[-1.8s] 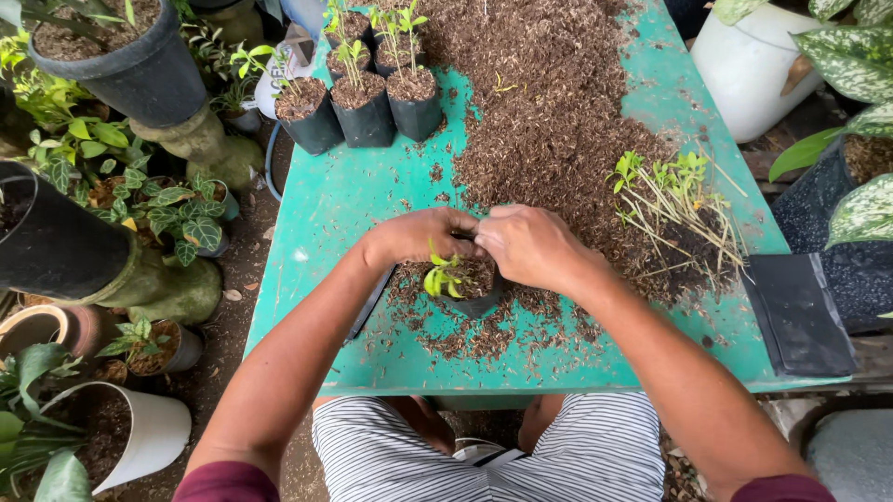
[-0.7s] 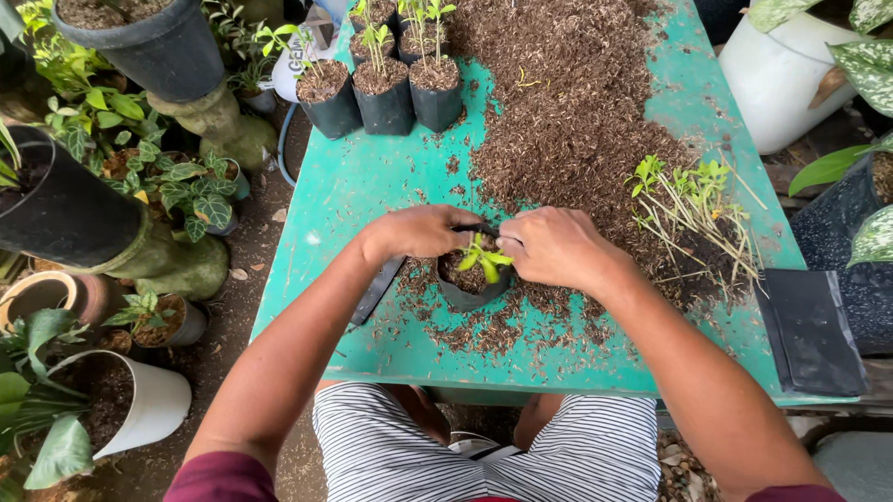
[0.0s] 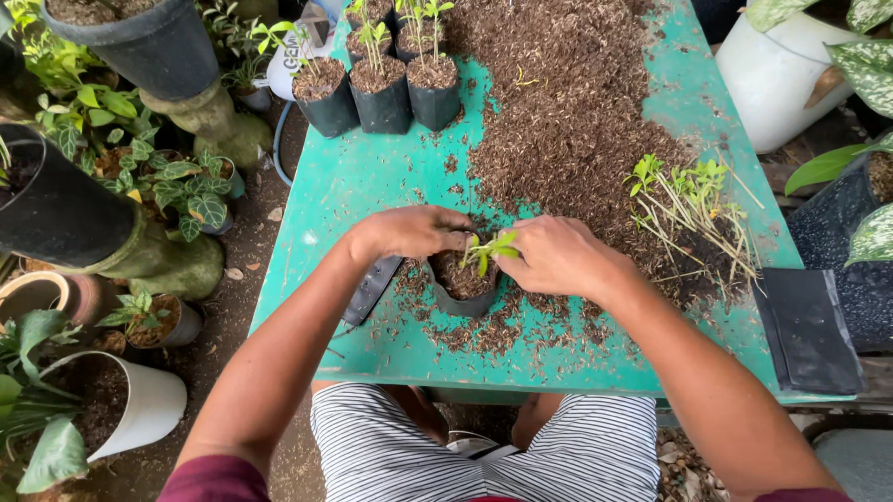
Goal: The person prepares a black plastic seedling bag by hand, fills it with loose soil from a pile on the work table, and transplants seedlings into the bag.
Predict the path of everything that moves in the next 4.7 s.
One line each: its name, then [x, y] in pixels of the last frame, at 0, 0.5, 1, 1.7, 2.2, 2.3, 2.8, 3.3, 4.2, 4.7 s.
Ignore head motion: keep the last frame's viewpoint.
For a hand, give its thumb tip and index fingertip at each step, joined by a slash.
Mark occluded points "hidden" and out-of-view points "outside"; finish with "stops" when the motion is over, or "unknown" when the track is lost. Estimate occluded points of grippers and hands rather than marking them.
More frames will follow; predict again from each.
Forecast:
left hand: [467, 242]/[483, 234] [470, 240]/[497, 226] [476, 246]/[487, 237] [485, 257]/[502, 246] [481, 251]/[488, 243] [489, 261]/[497, 251] [455, 245]/[468, 225] [435, 273]/[425, 285] [452, 318]/[416, 245] [470, 318]/[434, 265]
right hand: [500, 256]/[508, 257] [483, 227]/[473, 229] [499, 237]/[495, 246] [490, 238]/[486, 247] [499, 244]/[490, 245] [492, 243]/[481, 247] [513, 251]/[515, 268] [455, 276]/[450, 255] [463, 279]/[464, 266] [450, 312]/[459, 299]

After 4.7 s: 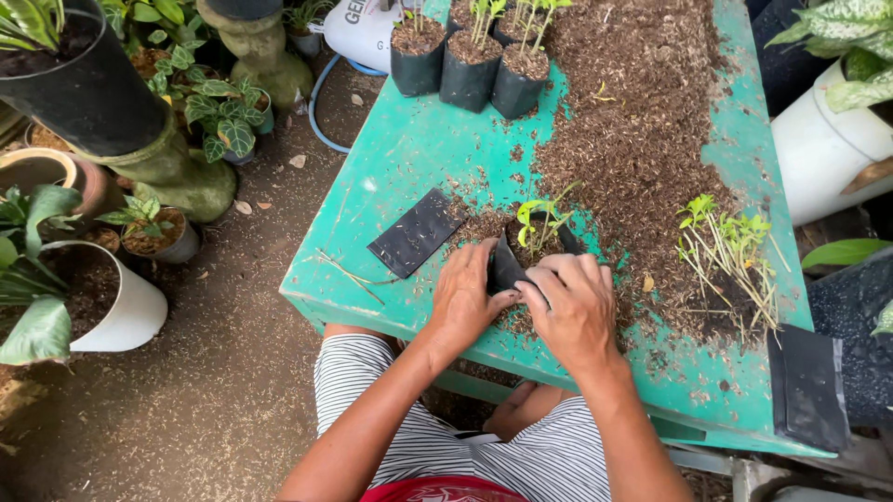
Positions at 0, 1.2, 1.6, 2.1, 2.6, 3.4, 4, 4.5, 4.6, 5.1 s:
left hand: [518, 298]/[497, 239] [514, 296]/[497, 250] [515, 299]/[494, 253] [547, 306]/[508, 224] [548, 300]/[506, 218] [547, 294]/[507, 216] [544, 292]/[510, 220] [544, 294]/[514, 222] [544, 295]/[511, 224] [547, 296]/[544, 225]
right hand: [515, 284]/[527, 274] [553, 188]/[562, 150] [572, 234]/[566, 212] [576, 199]/[569, 175] [561, 222]/[541, 201] [599, 245]/[577, 223] [603, 273]/[555, 265] [598, 238]/[549, 232] [602, 239]/[551, 226] [628, 266]/[569, 249]

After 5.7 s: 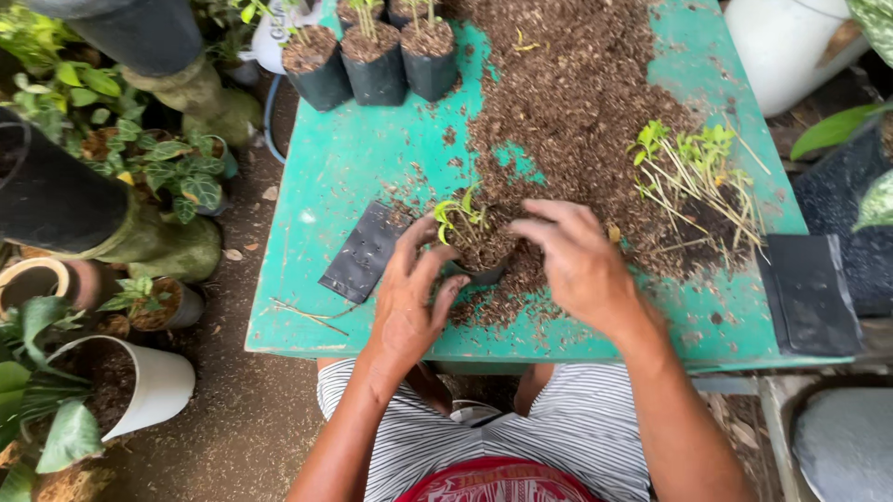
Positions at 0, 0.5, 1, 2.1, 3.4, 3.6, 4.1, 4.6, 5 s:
left hand: [466, 280]/[459, 267] [451, 300]/[432, 262] [455, 298]/[430, 256] [481, 296]/[476, 256] [472, 293]/[448, 240] [469, 293]/[445, 239] [467, 282]/[453, 243] [461, 269]/[432, 215] [473, 267]/[460, 215]
right hand: [555, 251]/[508, 244] [556, 236]/[548, 207] [544, 240]/[539, 223] [500, 237]/[489, 235] [521, 255]/[474, 251] [526, 256]/[474, 247] [551, 251]/[498, 233] [549, 232]/[477, 205] [554, 230]/[478, 210]

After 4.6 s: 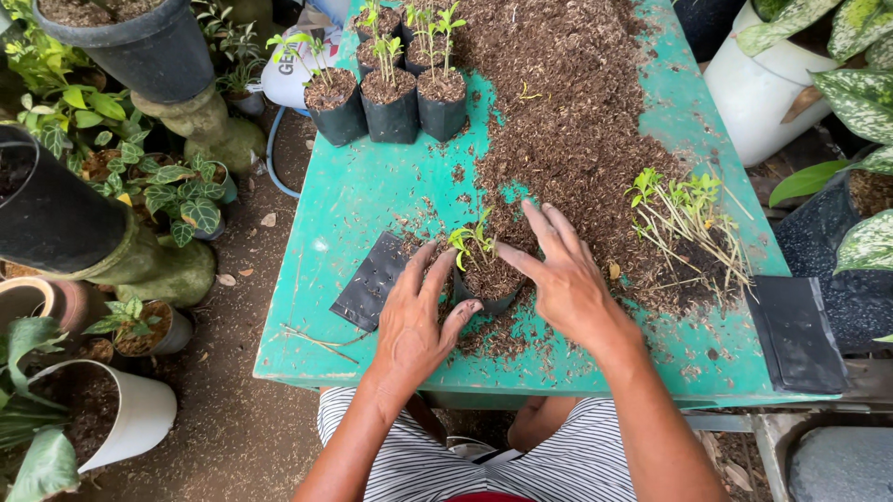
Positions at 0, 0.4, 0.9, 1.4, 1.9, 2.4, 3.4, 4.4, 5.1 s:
left hand: [480, 300]/[453, 248] [491, 298]/[478, 249] [499, 305]/[485, 259] [487, 289]/[476, 264] [477, 284]/[464, 278] [475, 318]/[458, 229] [462, 315]/[436, 270] [478, 292]/[484, 283] [484, 285]/[488, 266]
right hand: [560, 267]/[494, 240] [565, 266]/[494, 244] [559, 283]/[502, 268] [478, 270]/[473, 253] [485, 259]/[486, 264] [526, 303]/[532, 260] [535, 289]/[528, 283] [526, 286]/[509, 275] [544, 268]/[501, 257]

